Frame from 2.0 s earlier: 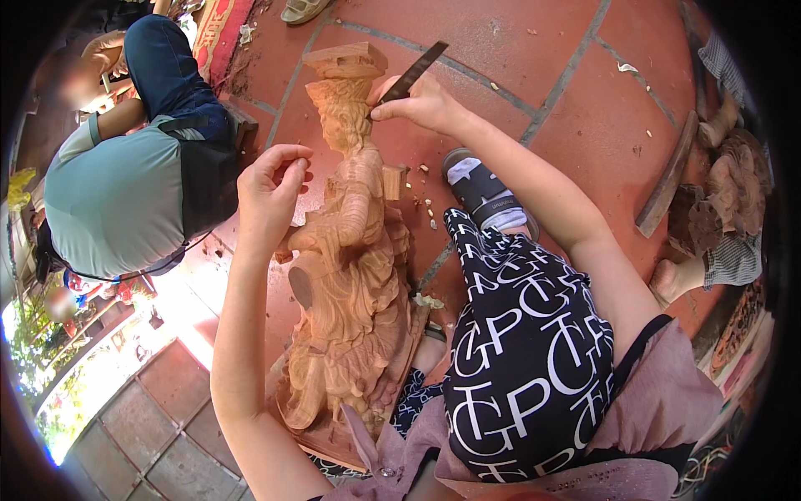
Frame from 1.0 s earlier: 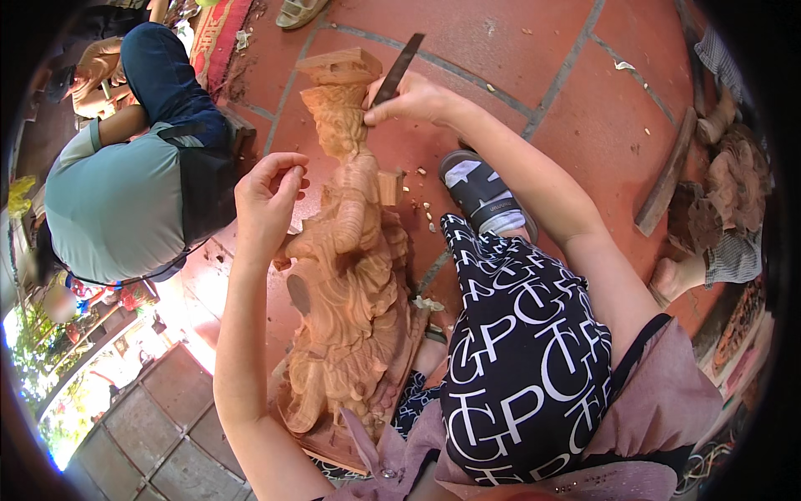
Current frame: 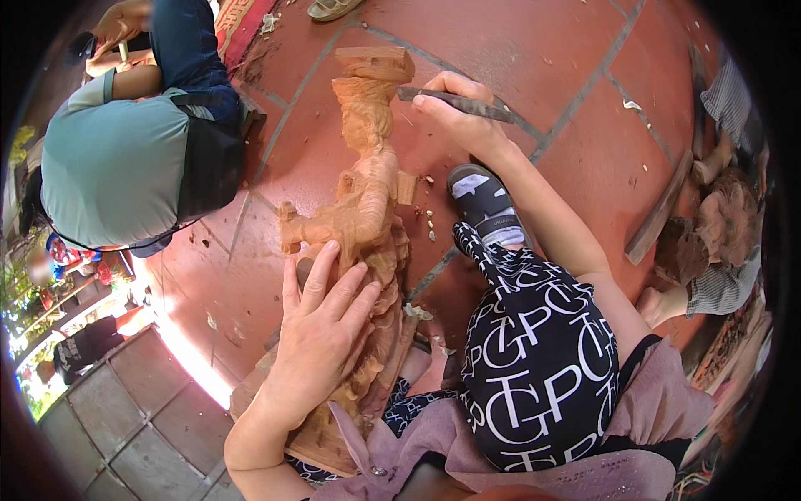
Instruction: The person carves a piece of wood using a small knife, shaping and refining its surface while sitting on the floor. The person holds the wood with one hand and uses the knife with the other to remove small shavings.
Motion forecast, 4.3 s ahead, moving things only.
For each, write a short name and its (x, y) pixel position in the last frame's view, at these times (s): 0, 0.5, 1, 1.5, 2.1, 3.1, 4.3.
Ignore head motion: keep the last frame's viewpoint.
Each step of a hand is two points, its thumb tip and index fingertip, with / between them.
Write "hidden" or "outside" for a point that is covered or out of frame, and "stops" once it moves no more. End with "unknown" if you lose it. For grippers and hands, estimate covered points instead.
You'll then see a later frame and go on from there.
flat dark metal carving knife: (457, 104) (429, 94) (430, 92) (436, 91) (436, 90) (454, 89) (428, 85)
right hand: (420, 104)/(428, 103) (398, 92)/(402, 84) (401, 89)/(401, 81) (404, 91)/(404, 83) (403, 91)/(403, 84) (417, 88)/(415, 80) (400, 72)/(403, 65)

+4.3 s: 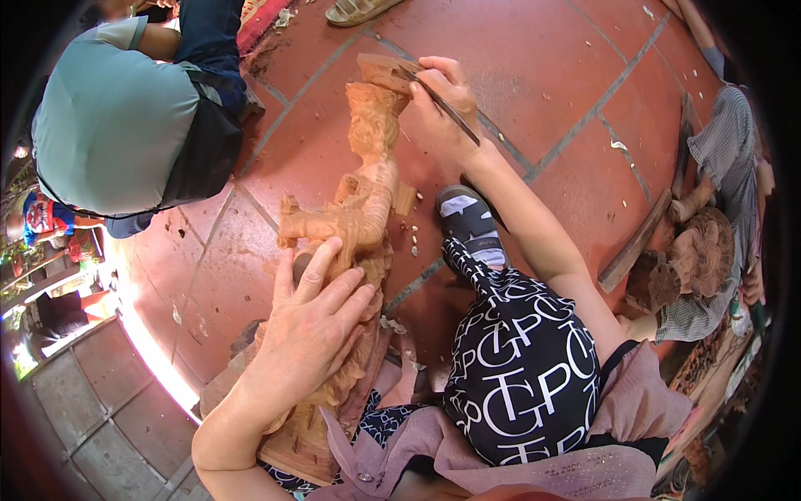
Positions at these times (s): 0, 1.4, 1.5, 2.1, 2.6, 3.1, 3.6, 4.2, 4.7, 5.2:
flat dark metal carving knife: (439, 104) (422, 69) (428, 68) (379, 79) (338, 91) (348, 79) (349, 82) (349, 82) (334, 92) (325, 89)
right hand: (415, 87)/(419, 81) (400, 61)/(406, 61) (403, 61)/(407, 61) (396, 185)/(389, 175) (413, 111)/(417, 75) (366, 149)/(361, 93) (370, 144)/(370, 92) (370, 142)/(368, 89) (363, 141)/(356, 91) (348, 135)/(336, 92)

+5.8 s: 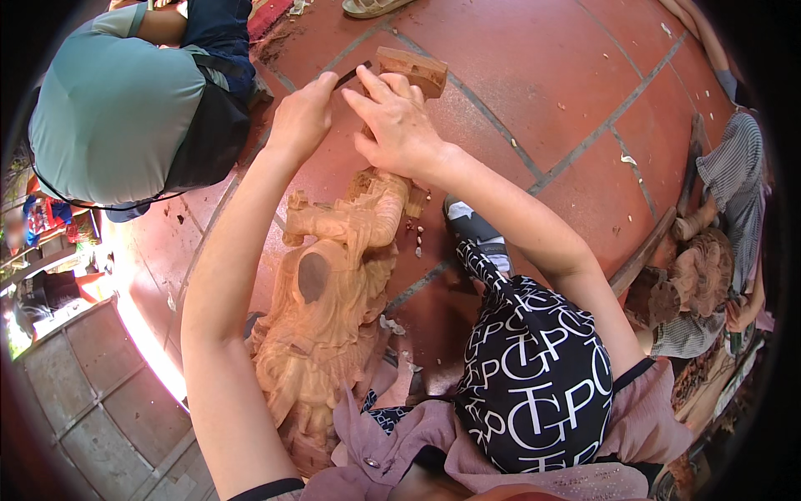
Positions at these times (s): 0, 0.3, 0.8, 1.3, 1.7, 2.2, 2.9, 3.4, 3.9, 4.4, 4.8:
flat dark metal carving knife: (342, 80) (359, 75) (351, 76) (344, 80) (357, 90) (431, 153) (476, 82) (510, 62) (478, 73) (517, 52) (487, 74)
left hand: (325, 99)/(331, 83) (341, 92)/(348, 76) (335, 93)/(339, 79) (333, 97)/(337, 84) (341, 112)/(345, 85) (433, 164)/(431, 148) (386, 247)/(403, 208) (372, 249)/(386, 213) (373, 249)/(385, 218) (361, 286)/(382, 250) (361, 286)/(385, 249)
right hand: (361, 134)/(351, 90) (359, 141)/(353, 96) (364, 142)/(356, 110) (374, 145)/(363, 121) (407, 146)/(392, 136) (452, 130)/(437, 140) (451, 79)/(459, 74) (479, 67)/(480, 67) (450, 73)/(454, 69) (484, 53)/(483, 50) (456, 74)/(458, 68)

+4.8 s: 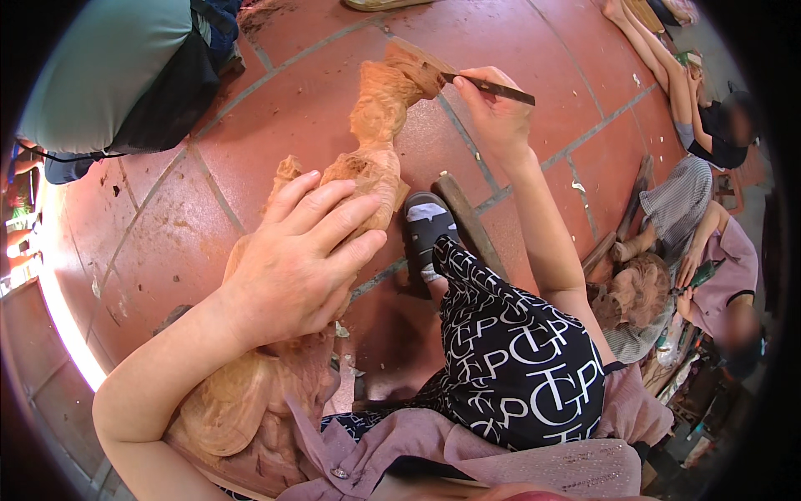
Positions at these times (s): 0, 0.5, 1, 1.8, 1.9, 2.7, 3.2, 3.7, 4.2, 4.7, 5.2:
flat dark metal carving knife: (488, 88) (501, 109) (497, 109) (499, 115) (499, 107) (447, 64) (453, 49) (482, 57) (459, 57) (447, 69) (481, 65)
right hand: (459, 81)/(462, 75) (468, 100)/(471, 97) (464, 98)/(465, 92) (463, 106)/(466, 103) (470, 99)/(472, 96) (436, 69)/(442, 65) (441, 62)/(443, 57) (453, 64)/(456, 60) (442, 64)/(446, 61) (430, 78)/(437, 70) (433, 69)/(439, 70)

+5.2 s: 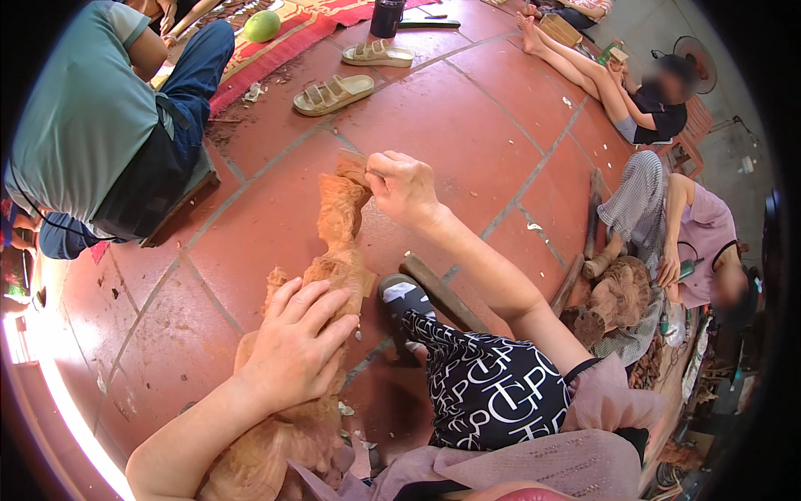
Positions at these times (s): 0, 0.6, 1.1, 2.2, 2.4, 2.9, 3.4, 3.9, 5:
flat dark metal carving knife: (409, 156) (442, 143) (403, 156) (377, 155) (376, 155) (381, 151) (400, 152) (393, 148) (320, 137)
left hand: (340, 350)/(351, 322) (329, 356)/(347, 322) (332, 354)/(350, 322) (332, 354)/(350, 322) (337, 349)/(348, 323) (331, 352)/(349, 320) (336, 352)/(353, 319) (338, 349)/(353, 320) (287, 115)/(299, 121)
right hand: (372, 170)/(376, 170) (409, 146)/(410, 147) (383, 165)/(385, 160) (368, 167)/(373, 161) (365, 167)/(373, 164) (367, 162)/(370, 158) (383, 161)/(382, 156) (373, 165)/(372, 164) (345, 146)/(338, 133)

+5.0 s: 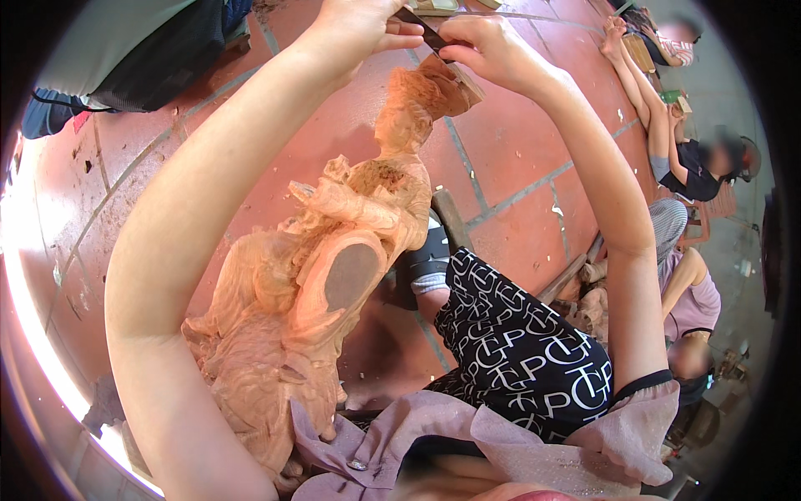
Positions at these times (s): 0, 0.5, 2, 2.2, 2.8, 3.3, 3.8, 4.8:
flat dark metal carving knife: (422, 30) (386, 40) (378, 70) (379, 66) (369, 73) (375, 61) (376, 70) (388, 70)
carved wooden statue: (334, 250) (341, 253) (329, 249) (328, 236) (322, 237) (319, 233) (316, 245) (329, 236)
left hand: outside/(406, 2) (368, 40)/(374, 34) (343, 73)/(349, 63) (357, 74)/(366, 64) (352, 81)/(357, 75) (349, 74)/(358, 60) (355, 77)/(358, 70) (369, 77)/(370, 70)
right hand: (445, 52)/(440, 35) (426, 58)/(421, 46) (429, 64)/(423, 51) (416, 73)/(414, 60) (409, 63)/(413, 48) (433, 54)/(430, 56) (444, 60)/(438, 76) (443, 64)/(439, 81)

